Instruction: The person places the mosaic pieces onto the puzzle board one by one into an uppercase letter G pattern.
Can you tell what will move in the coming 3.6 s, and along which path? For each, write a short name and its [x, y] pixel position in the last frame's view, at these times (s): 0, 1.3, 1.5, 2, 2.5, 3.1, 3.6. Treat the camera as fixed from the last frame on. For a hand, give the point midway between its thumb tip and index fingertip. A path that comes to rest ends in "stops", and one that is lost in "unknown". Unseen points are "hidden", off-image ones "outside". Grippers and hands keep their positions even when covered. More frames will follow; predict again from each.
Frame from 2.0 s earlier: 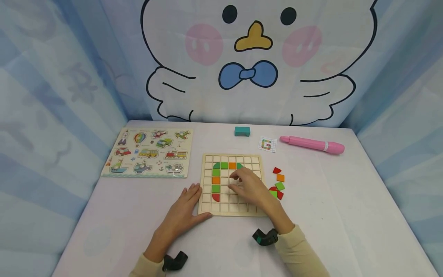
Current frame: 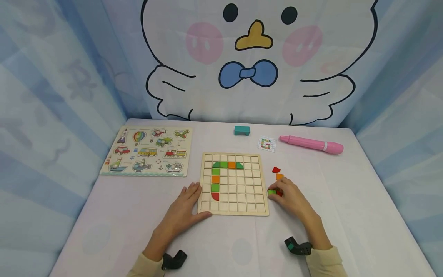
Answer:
green square tile: [272, 192] [253, 185] [248, 185] [236, 189] [227, 194] [224, 197] [223, 197]
right hand: [270, 193] [255, 184] [250, 185] [239, 187] [230, 192] [225, 195] [224, 197]

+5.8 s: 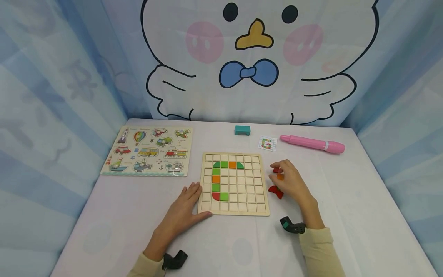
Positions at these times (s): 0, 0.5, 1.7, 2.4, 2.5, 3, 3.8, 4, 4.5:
orange square tile: [280, 177] [281, 176] [283, 174] [273, 174] [270, 174] [257, 178] [241, 190] [235, 194] [233, 197]
right hand: [271, 171] [278, 173] [281, 175] [273, 175] [271, 175] [260, 177] [243, 188] [238, 193] [234, 196]

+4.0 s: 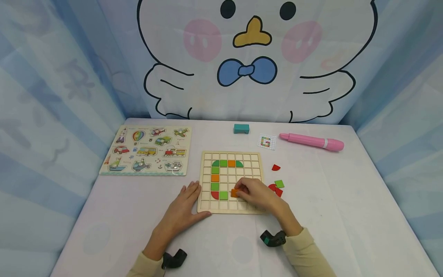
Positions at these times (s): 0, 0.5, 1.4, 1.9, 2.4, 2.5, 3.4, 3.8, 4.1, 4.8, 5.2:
right hand: [237, 192] [233, 194] [238, 186] [249, 176] [257, 170] [259, 169] [274, 165] [275, 166] [275, 167] [274, 165] [272, 166]

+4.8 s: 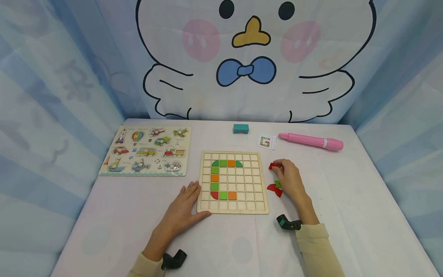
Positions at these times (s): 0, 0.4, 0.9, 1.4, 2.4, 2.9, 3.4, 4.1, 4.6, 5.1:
red quarter-circle tile: [273, 165] [269, 167] [264, 171] [256, 177] [245, 191] [241, 194] stops
right hand: [274, 165] [271, 166] [266, 170] [259, 176] [247, 188] [244, 193] [240, 197] [241, 195] [251, 187] [262, 183]

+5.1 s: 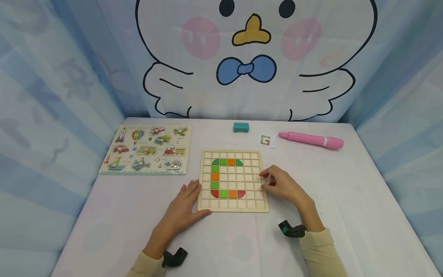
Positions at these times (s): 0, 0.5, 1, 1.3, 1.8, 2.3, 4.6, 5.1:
green square tile: [279, 182] [279, 182] [279, 182] [280, 181] [278, 178] [268, 174] [241, 186] [241, 186]
right hand: [262, 181] [275, 178] [280, 181] [280, 181] [279, 177] [269, 174] [242, 184] [247, 180]

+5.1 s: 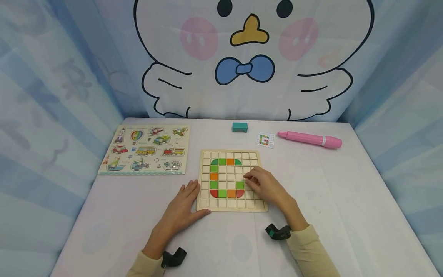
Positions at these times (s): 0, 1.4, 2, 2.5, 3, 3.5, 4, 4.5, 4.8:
red quarter-circle tile: hidden hidden [270, 185] [271, 185] [269, 180] [260, 175] [252, 176] [243, 177] [240, 177]
right hand: [246, 179] [266, 178] [269, 184] [270, 185] [269, 182] [260, 177] [253, 175] [245, 176] [242, 175]

